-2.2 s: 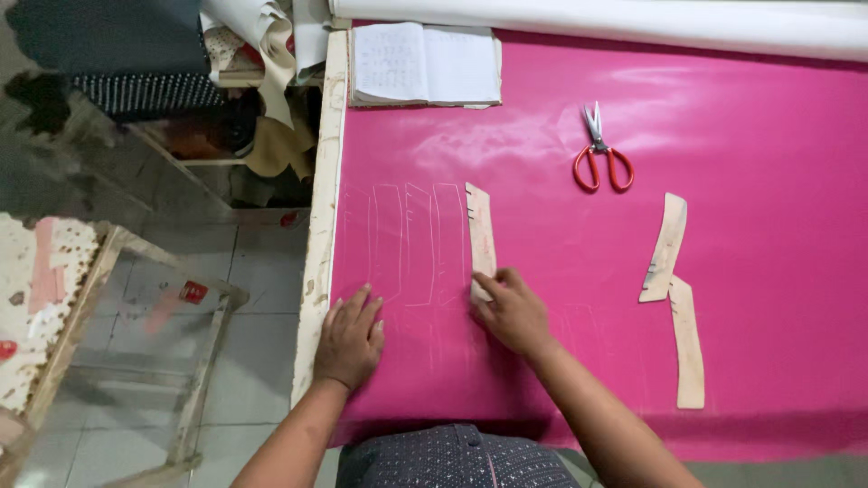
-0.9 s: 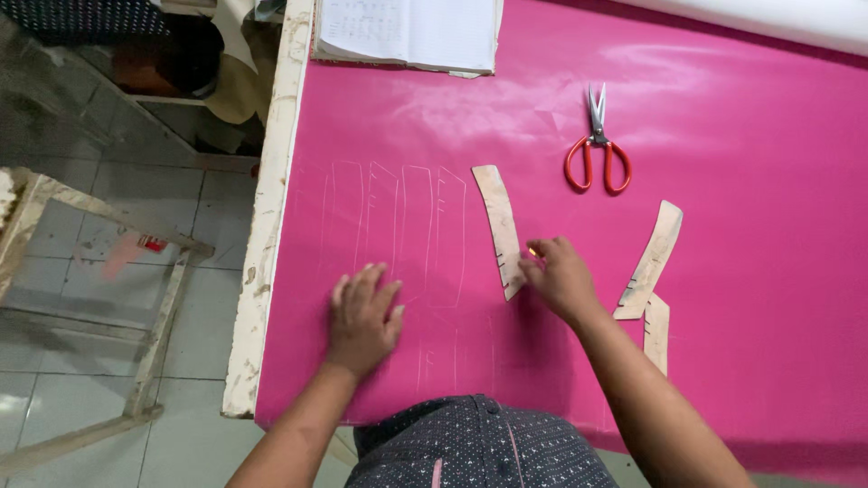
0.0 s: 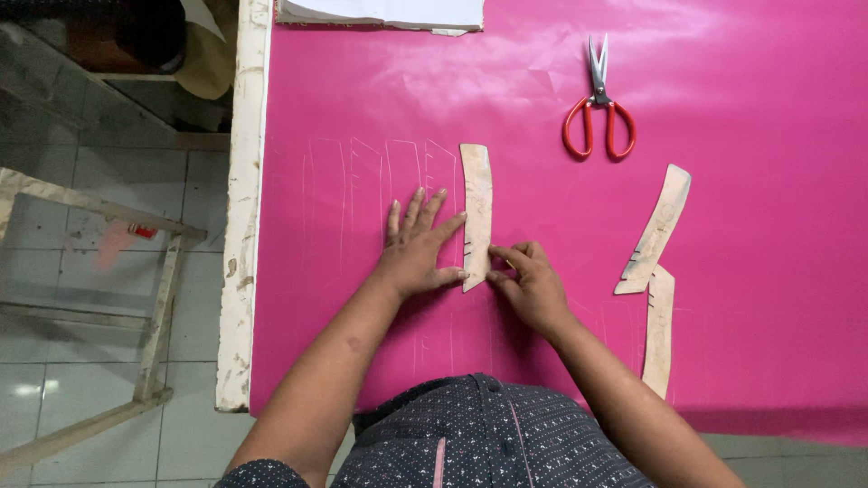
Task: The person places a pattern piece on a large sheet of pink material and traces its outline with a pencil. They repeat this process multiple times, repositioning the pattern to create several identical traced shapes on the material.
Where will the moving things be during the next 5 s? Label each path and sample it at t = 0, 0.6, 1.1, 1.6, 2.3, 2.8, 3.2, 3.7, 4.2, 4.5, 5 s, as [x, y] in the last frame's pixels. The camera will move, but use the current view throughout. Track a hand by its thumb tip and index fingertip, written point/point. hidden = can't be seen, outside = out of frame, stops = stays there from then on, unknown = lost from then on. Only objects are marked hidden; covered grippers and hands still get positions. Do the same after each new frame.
beige notched pattern piece: [477, 216] [477, 215] [478, 216] [477, 216] [478, 216] [478, 215] [481, 213] [486, 196] [485, 207] stops
left hand: [464, 280]/[463, 213] [464, 279]/[464, 213] [463, 281]/[462, 217] [464, 280]/[463, 216] [464, 279]/[463, 217] [467, 279]/[469, 224] [494, 270]/[483, 233] [502, 287]/[500, 280] [495, 267]/[482, 237] [496, 267]/[482, 241] [494, 266]/[485, 248]
right hand: [492, 275]/[493, 249] [492, 274]/[493, 249] [491, 275]/[493, 247] [492, 275]/[493, 248] [492, 276]/[493, 248] [493, 277]/[495, 250] [494, 199]/[497, 197] [458, 221]/[466, 222] [466, 145]/[469, 143] [465, 134]/[472, 132] [493, 135]/[498, 134]

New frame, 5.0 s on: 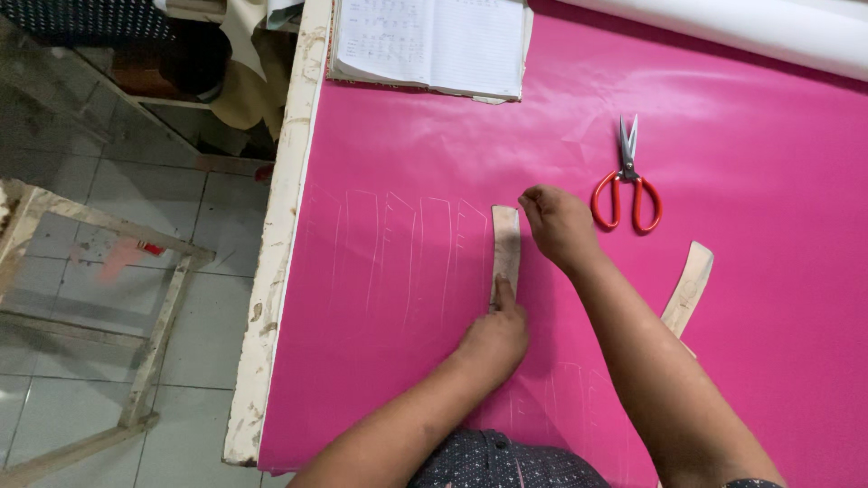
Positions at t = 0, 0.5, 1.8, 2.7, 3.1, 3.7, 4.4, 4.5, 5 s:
beige notched pattern piece: [506, 260] [507, 267] [508, 280] [506, 278] [507, 278] [507, 278] [507, 278] [514, 276] [548, 303]
thin yellowish pencil: hidden hidden [497, 353] [508, 316] hidden hidden hidden hidden [581, 329]
left hand: [511, 324]/[503, 304] [497, 318]/[502, 295] [499, 316]/[510, 275] [495, 282]/[506, 284] [496, 281]/[507, 281] [495, 281]/[505, 283] [507, 313]/[486, 287] [509, 308]/[495, 288] [521, 315]/[526, 274]
right hand: [522, 199]/[527, 197] [532, 253]/[535, 248] [501, 359]/[501, 349] [510, 324]/[513, 316] [507, 319]/[510, 312] [506, 305]/[510, 297] [543, 322]/[526, 314] [545, 325]/[526, 316] [564, 334]/[555, 327]

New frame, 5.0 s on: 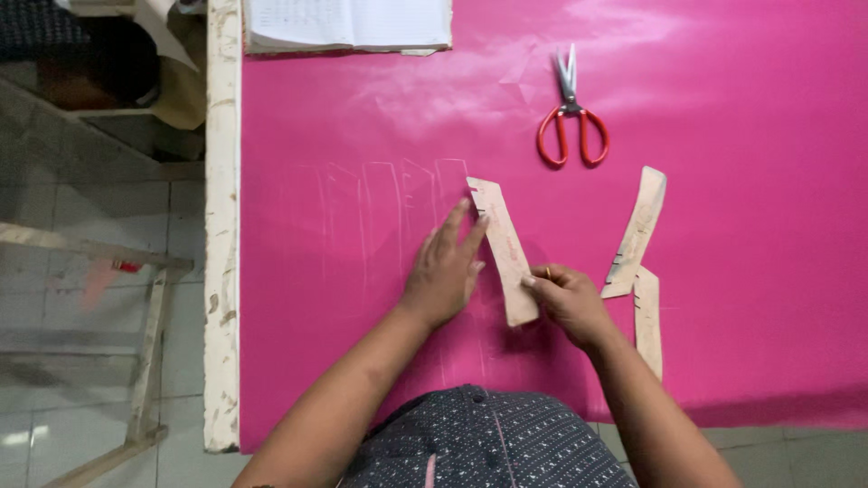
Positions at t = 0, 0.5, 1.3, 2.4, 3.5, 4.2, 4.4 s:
large pink sheet: [556, 217] [556, 217] [600, 192] [678, 221] [697, 220] [565, 208] [565, 208]
left hand: [481, 266]/[481, 224] [468, 318]/[466, 281] [409, 290]/[403, 263] [555, 325]/[538, 285] [573, 328]/[551, 289] [592, 334]/[570, 295] [500, 319]/[484, 290]
right hand: [531, 280]/[523, 275] [522, 297]/[532, 277] [859, 393]/[861, 391] outside outside [683, 324]/[675, 308] [597, 336]/[590, 318]

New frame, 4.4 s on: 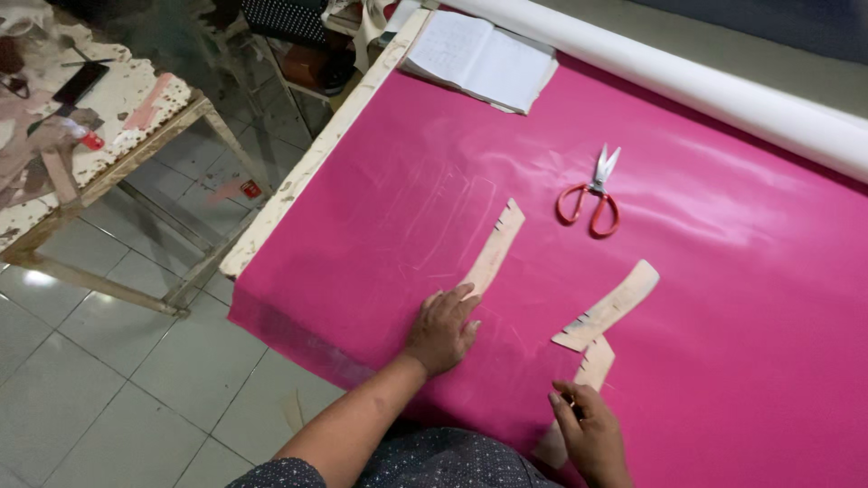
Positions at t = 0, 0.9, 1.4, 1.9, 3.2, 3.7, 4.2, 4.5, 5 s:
beige notched pattern piece: [492, 252] [492, 252] [492, 252] [492, 252] [336, 183] stops
thin yellowish pencil: hidden hidden hidden hidden [529, 215] [531, 221] [500, 250] [457, 297] [449, 298]
left hand: [476, 326]/[476, 297] [399, 242]/[397, 214] [448, 288]/[464, 265] [449, 266]/[461, 266] [334, 220]/[330, 210] stops
right hand: [554, 400]/[558, 385] [516, 374]/[533, 364] [511, 377]/[527, 370] [507, 321]/[521, 317] [514, 210]/[516, 208] [516, 216]/[518, 215] [481, 254]/[484, 252] [442, 300]/[442, 295] [441, 301]/[439, 296]

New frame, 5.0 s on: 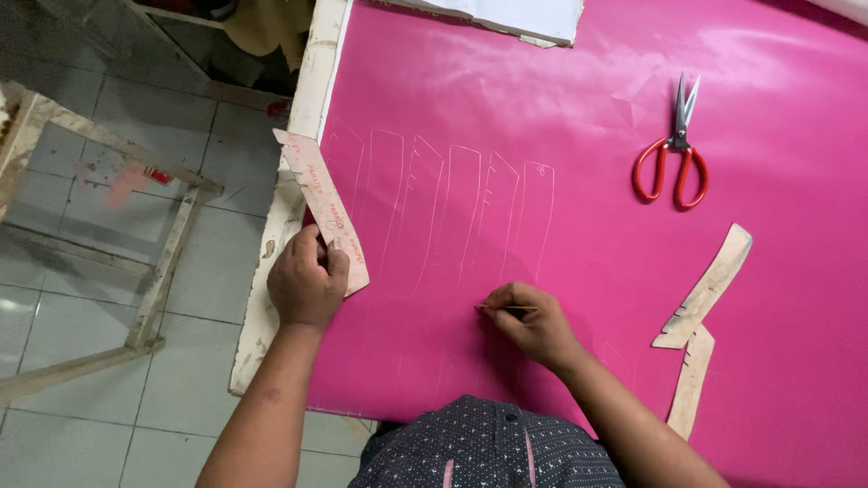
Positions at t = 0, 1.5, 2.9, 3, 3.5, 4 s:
beige notched pattern piece: [325, 207] [293, 208] [275, 216] [272, 216] [271, 212] [251, 211]
thin yellowish pencil: [507, 308] [486, 205] [443, 139] [440, 137] [436, 135] [366, 267]
left hand: [332, 249]/[321, 234] [299, 241]/[300, 232] [276, 251]/[288, 255] [276, 253]/[287, 257] [273, 253]/[286, 256] [258, 250]/[273, 243]
right hand: [497, 312]/[495, 309] [463, 213]/[461, 208] [421, 146]/[423, 141] [419, 140]/[422, 137] [417, 140]/[418, 137] [356, 276]/[350, 272]

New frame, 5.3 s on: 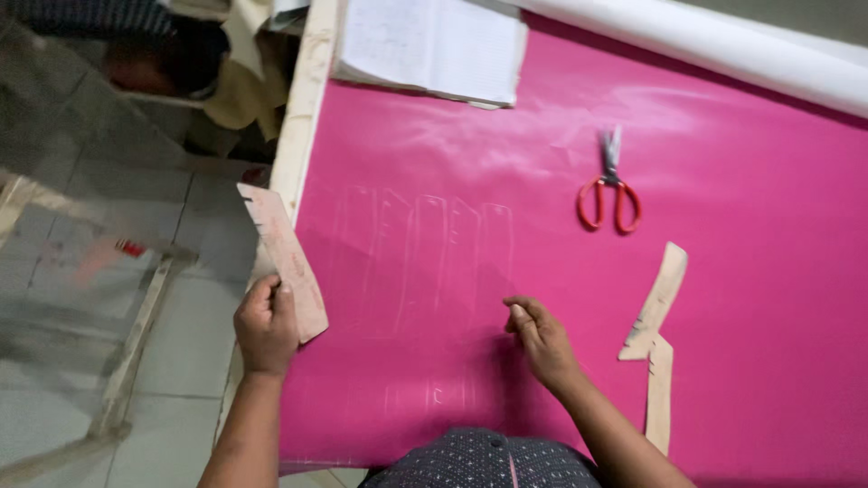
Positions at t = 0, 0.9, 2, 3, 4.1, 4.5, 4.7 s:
beige notched pattern piece: [287, 260] [459, 294] [429, 279] stops
beige notched pattern piece: [659, 394] [664, 380] [535, 273] [521, 279] stops
left hand: [284, 287]/[282, 276] [429, 334]/[424, 304] [402, 309]/[391, 282] [506, 328]/[512, 276] stops
right hand: [519, 312]/[506, 310] [631, 389]/[646, 382] [553, 295]/[563, 284] [532, 342]/[539, 300] stops

